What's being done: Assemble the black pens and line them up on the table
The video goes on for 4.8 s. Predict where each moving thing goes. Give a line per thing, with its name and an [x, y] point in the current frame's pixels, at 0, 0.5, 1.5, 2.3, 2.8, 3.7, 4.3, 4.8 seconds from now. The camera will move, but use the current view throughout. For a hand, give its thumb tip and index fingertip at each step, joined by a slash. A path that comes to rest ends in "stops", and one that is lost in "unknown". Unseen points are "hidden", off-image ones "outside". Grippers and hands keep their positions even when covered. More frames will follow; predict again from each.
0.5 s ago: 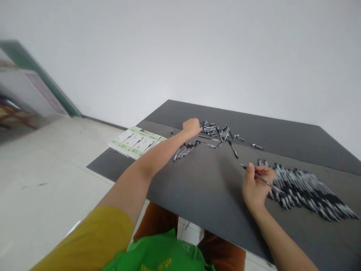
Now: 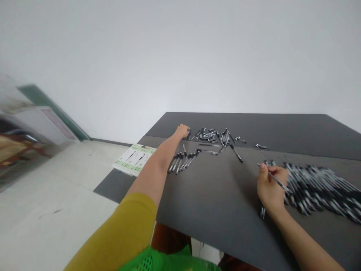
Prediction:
black gel pen: [273, 185] [278, 183] [251, 181] [262, 191] [258, 188] [294, 180] [317, 175] [295, 170]
black gel pen: [263, 211] [263, 211] hidden hidden hidden [265, 203] [271, 184] [269, 176]
pen cap: [187, 132] [188, 134] [230, 179] [236, 184] [232, 190] hidden hidden hidden
left hand: [188, 134]/[190, 130] [189, 135]/[190, 134] [231, 177]/[231, 176] [232, 184]/[234, 182] [228, 196]/[230, 189] [265, 220]/[260, 204] [279, 199]/[270, 185] [254, 185]/[265, 183]

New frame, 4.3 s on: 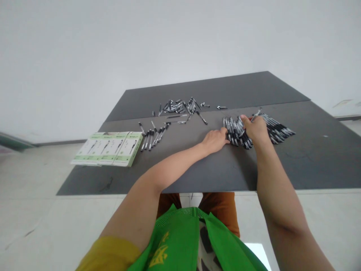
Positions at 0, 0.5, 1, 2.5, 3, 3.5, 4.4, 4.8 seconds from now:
black gel pen: [254, 117] [242, 117] hidden [213, 127] stops
black gel pen: [227, 134] [225, 129] hidden [223, 126] stops
black gel pen: [161, 134] [161, 134] [161, 134] [160, 135] [191, 128] [201, 124] [223, 121] [215, 126]
thin pen refill: [178, 123] [178, 123] [178, 123] hidden hidden hidden [186, 122] [198, 129]
left hand: [233, 144]/[227, 136] [216, 139]/[224, 135] [204, 134]/[210, 135] [173, 128]/[173, 124] [183, 130]/[186, 128] [178, 127]/[183, 118] [188, 124]/[189, 125] [199, 129]/[199, 128]
right hand: [240, 117]/[244, 124] [230, 117]/[236, 120] unknown

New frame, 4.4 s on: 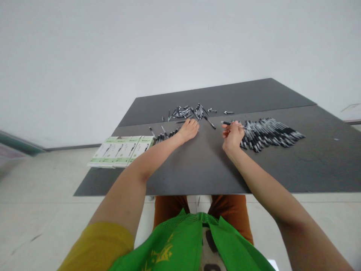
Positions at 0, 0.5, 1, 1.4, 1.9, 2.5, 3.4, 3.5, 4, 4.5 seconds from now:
black gel pen: [233, 124] [225, 129] [224, 129] [222, 131] [221, 132] [219, 132] [217, 133] [219, 132] [228, 125] [232, 123]
thin pen refill: [195, 126] [207, 133] [212, 133] [212, 134] [211, 135] hidden hidden hidden hidden hidden
left hand: [197, 128]/[198, 129] [208, 133]/[207, 132] [206, 134]/[211, 133] [206, 135]/[211, 134] [207, 135]/[210, 138] [204, 132]/[210, 131] [206, 134]/[210, 128] [208, 138]/[211, 133] [186, 123]/[186, 119] [167, 125]/[164, 125]
right hand: [236, 118]/[232, 123] [228, 123]/[221, 127] [226, 121]/[219, 130] [227, 124]/[220, 130] unknown

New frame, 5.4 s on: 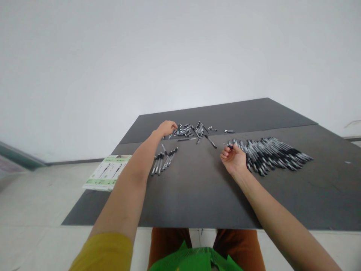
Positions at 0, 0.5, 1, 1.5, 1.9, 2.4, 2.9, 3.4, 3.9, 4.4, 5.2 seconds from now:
black gel pen: [234, 148] [235, 145] [234, 147] [226, 148] [234, 145] [233, 146] [230, 146] [218, 152] stops
small pen tip: hidden hidden hidden hidden hidden [185, 134] [185, 129] [198, 159] [203, 154] [204, 156] [202, 157]
left hand: [173, 129]/[178, 129] [184, 135]/[186, 135] [185, 136]/[186, 137] [182, 135]/[182, 133] [185, 138]/[185, 137] [184, 137]/[185, 137] [184, 130]/[187, 133] [198, 158]/[201, 159] [201, 151]/[201, 153] [203, 151]/[204, 156] [203, 155]/[202, 163]
right hand: [234, 144]/[232, 146] [234, 141]/[233, 146] [232, 141]/[231, 146] [223, 143]/[223, 147] [232, 141]/[232, 146] [231, 142]/[231, 147] [228, 142]/[228, 147] [213, 147]/[211, 151] [213, 148]/[211, 152] [212, 151]/[210, 154] [206, 155]/[208, 156]

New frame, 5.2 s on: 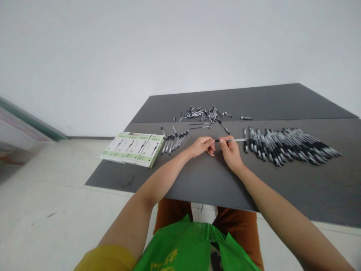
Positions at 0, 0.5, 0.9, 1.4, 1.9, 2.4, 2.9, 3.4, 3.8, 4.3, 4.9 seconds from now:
black gel pen: [230, 140] [226, 138] [227, 137] [226, 135] [222, 136] [220, 135] [228, 136] [226, 135] [227, 137] [233, 136] [230, 139]
pen cap: [175, 119] [175, 119] [175, 119] [175, 119] [175, 119] [175, 119] [175, 119] [176, 119] [177, 119] [209, 128] [218, 146]
left hand: [216, 139]/[213, 147] [216, 143]/[214, 152] [217, 143]/[215, 149] [217, 145]/[213, 147] [215, 150]/[215, 153] [218, 149]/[215, 152] [211, 139]/[213, 142] [174, 115]/[172, 116] [176, 121]/[178, 118] [206, 130]/[206, 128] [217, 142]/[219, 148]
right hand: [219, 139]/[220, 141] [217, 139]/[218, 141] [217, 139]/[219, 140] [218, 138]/[219, 142] [213, 141]/[216, 144] [214, 141]/[218, 145] [225, 133]/[225, 140] [222, 134]/[223, 141] [221, 135]/[221, 141] [229, 133]/[227, 138] [228, 136]/[227, 139]

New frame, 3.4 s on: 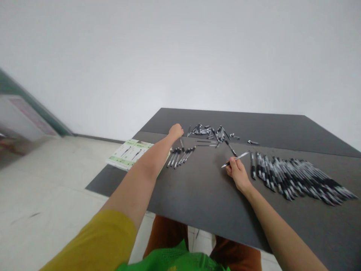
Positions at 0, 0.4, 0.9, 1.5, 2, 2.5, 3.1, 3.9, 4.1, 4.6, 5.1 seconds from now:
black gel pen: [235, 160] [236, 161] [243, 162] [239, 164] [238, 163] [238, 167] [254, 158] [252, 159] stops
pen cap: [185, 135] [186, 135] [218, 150] [226, 170] [225, 168] [223, 169] hidden hidden hidden hidden hidden
left hand: [184, 131]/[181, 132] [184, 137]/[186, 134] [215, 151]/[215, 149] [225, 165]/[227, 172] [223, 165]/[224, 168] [224, 167]/[224, 171] [225, 168]/[223, 167] [228, 177]/[226, 176] [223, 171]/[224, 171] [187, 147]/[189, 145] [195, 149]/[195, 143]
right hand: [231, 158]/[231, 165] [231, 159]/[229, 164] [238, 158]/[236, 162] [237, 161]/[235, 164] [235, 160]/[233, 164] [225, 167]/[229, 168] [247, 161]/[253, 168] [239, 150]/[247, 151] [226, 142]/[229, 143] [209, 147]/[211, 143] [209, 147]/[210, 145]

